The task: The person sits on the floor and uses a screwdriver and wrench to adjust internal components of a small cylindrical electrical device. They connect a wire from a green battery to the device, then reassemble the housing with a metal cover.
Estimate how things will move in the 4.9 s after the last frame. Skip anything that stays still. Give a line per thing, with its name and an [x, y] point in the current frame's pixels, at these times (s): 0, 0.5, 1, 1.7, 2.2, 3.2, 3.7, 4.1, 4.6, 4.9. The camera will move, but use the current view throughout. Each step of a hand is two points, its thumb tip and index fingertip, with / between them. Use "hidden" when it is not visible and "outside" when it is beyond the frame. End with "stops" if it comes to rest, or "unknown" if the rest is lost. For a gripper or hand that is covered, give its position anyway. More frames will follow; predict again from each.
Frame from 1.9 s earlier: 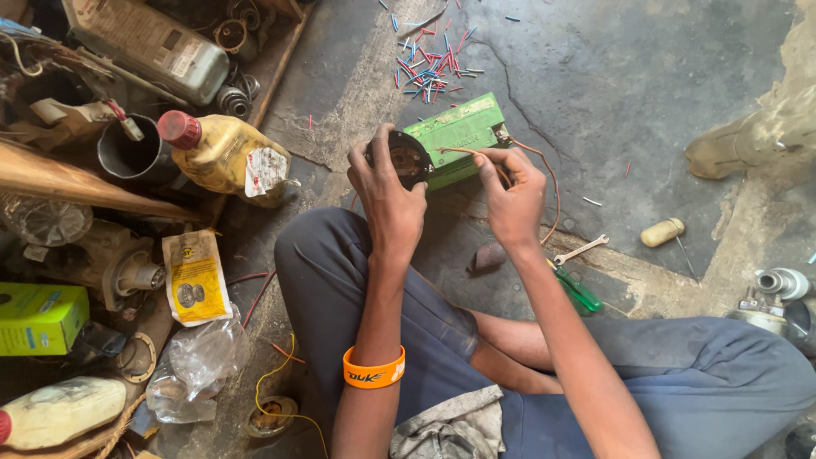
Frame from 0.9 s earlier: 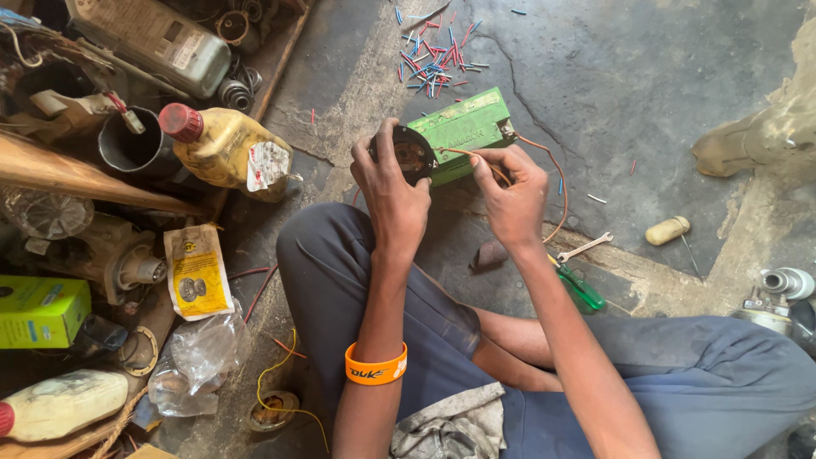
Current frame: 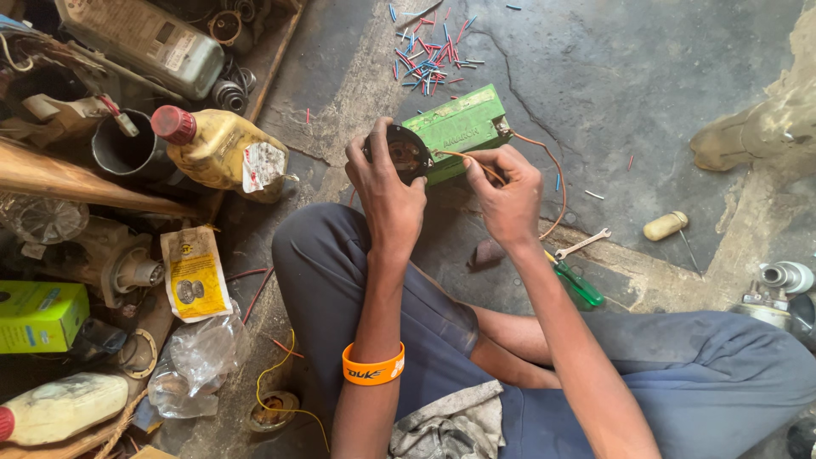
black round horn housing: [403, 153] [402, 153] [403, 152] [403, 153] [401, 156] [410, 149] [417, 148] [548, 251] [541, 335] [557, 388]
orange battery lead wire: [564, 205] [564, 206] [566, 209] [564, 210] [562, 211] [672, 303] [593, 196] stops
left hand: [421, 185]/[386, 117] [423, 185]/[386, 119] [423, 183]/[385, 117] [424, 183]/[387, 118] [423, 184]/[387, 118] [443, 170]/[386, 115] [445, 169]/[389, 111] [531, 306]/[538, 225] [536, 355]/[542, 306] [568, 392]/[574, 362]
right hand: [468, 159]/[469, 158] [469, 159]/[471, 156] [469, 158]/[472, 157] [465, 160]/[466, 158] [474, 155]/[475, 153] outside [592, 179]/[573, 177] [600, 253]/[560, 233] [575, 354]/[541, 317] [580, 423]/[560, 379]

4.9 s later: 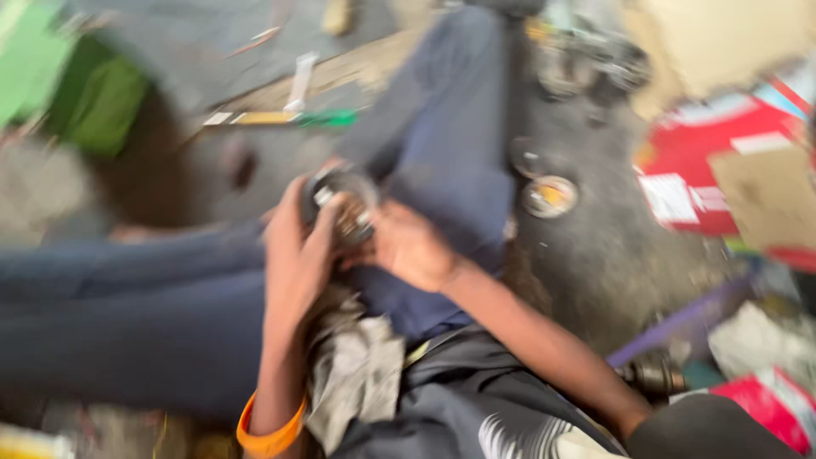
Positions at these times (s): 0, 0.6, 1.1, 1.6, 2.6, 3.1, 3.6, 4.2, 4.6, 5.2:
black round horn housing: [342, 208] [312, 228] [359, 238] [356, 235] [338, 237] [327, 228] [326, 226] [330, 229] [335, 234] [345, 224]
small shiny metal disc: hidden hidden [501, 228] [553, 211] [519, 234] [512, 233] [519, 235] stops
left hand: [338, 198]/[327, 178] [301, 214]/[310, 207] [343, 227]/[353, 210] [333, 221]/[350, 208] [287, 226]/[359, 225] [275, 224]/[349, 212] [274, 227]/[349, 216] [273, 224]/[350, 214] [278, 225]/[348, 209] [299, 222]/[348, 203]
right hand: [382, 210]/[347, 202] [515, 191]/[499, 183] [495, 241]/[493, 190] [593, 198]/[535, 189] [516, 237]/[522, 226] [521, 228]/[522, 222] [562, 194]/[565, 190] [565, 206]/[564, 196] [575, 205]/[568, 189] [517, 179]/[526, 148]

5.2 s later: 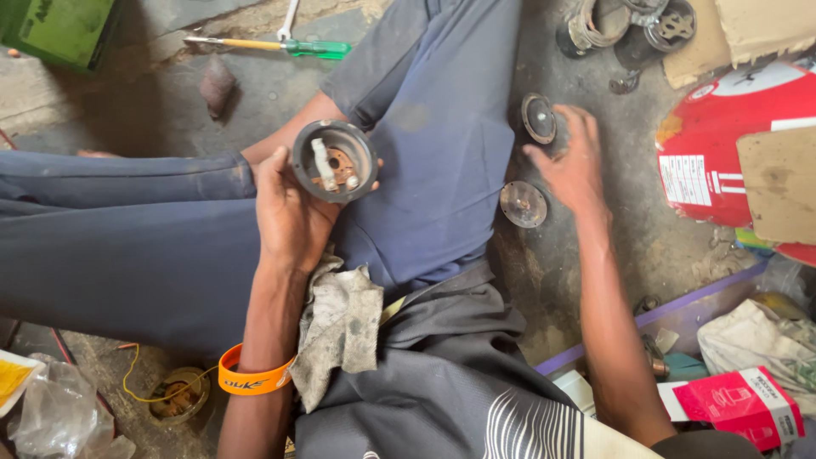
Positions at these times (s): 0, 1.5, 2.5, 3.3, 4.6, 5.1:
black round horn housing: [335, 161] [326, 188] [356, 170] [366, 175] [373, 181] [379, 183]
grey metal diaphragm cover: [538, 119] [543, 146] [645, 119] [513, 138] [443, 157] [401, 160]
left hand: [282, 148]/[343, 136] [362, 200]/[293, 165] [307, 168]/[340, 162] [318, 171]/[355, 160] [325, 170]/[364, 158] [332, 162]/[370, 154]
right hand: [537, 148]/[556, 116] [537, 146]/[537, 139] [702, 109]/[649, 84] [587, 126]/[496, 113] [453, 168]/[428, 119] [402, 166]/[416, 169]

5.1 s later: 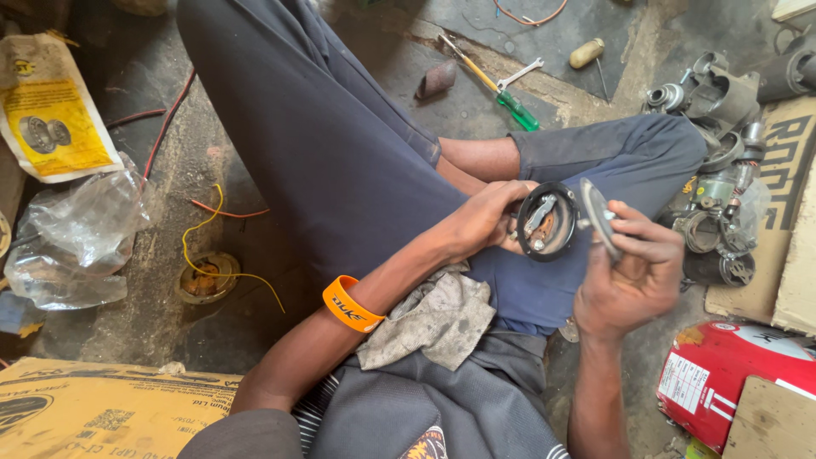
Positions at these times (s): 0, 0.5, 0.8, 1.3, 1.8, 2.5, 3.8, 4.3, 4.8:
black round horn housing: [546, 222] [537, 219] [534, 216] [531, 220] [536, 223] [550, 230] [612, 246] [559, 234] [565, 239]
grey metal diaphragm cover: [599, 221] [557, 216] [553, 215] [551, 220] [554, 222] [569, 220] [613, 217] [577, 232] [584, 240]
left hand: [531, 183]/[555, 200] [531, 180]/[554, 198] [529, 179]/[555, 194] [534, 185]/[566, 193] [543, 192]/[568, 196] [566, 215]/[557, 200] [566, 226]/[567, 214] [562, 203]/[587, 211] [551, 212]/[599, 203]
right hand: [599, 225]/[621, 235] [548, 232]/[571, 239] [543, 244]/[561, 236] [552, 241]/[574, 218] [525, 259]/[568, 182] [555, 256]/[566, 196] [668, 258]/[578, 221] [547, 260]/[593, 194] [537, 274]/[614, 203]

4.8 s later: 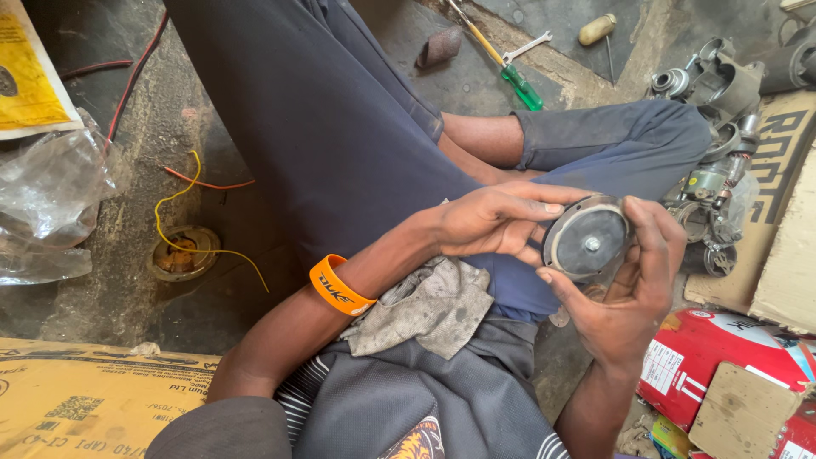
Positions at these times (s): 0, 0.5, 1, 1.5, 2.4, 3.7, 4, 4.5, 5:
black round horn housing: [570, 237] [573, 238] [572, 237] [573, 235] [575, 236] [578, 241] [575, 238] [574, 245] [560, 214]
grey metal diaphragm cover: [589, 240] [592, 240] [589, 238] [589, 235] [586, 235] [579, 240] [576, 237] [575, 243] [560, 213]
left hand: [559, 208]/[605, 203] [556, 215]/[608, 194] [558, 213]/[607, 196] [560, 209]/[607, 197] [557, 205]/[610, 194] [568, 213]/[606, 196] [569, 241]/[602, 201] [575, 236]/[597, 215] [551, 209]/[562, 187]
right hand: [537, 272]/[626, 204] [532, 267]/[634, 210] [532, 264]/[625, 203] [532, 257]/[623, 204] [526, 244]/[624, 209] [622, 233]/[613, 219] [620, 234]/[614, 219] [618, 243]/[613, 230] [671, 316]/[672, 300]

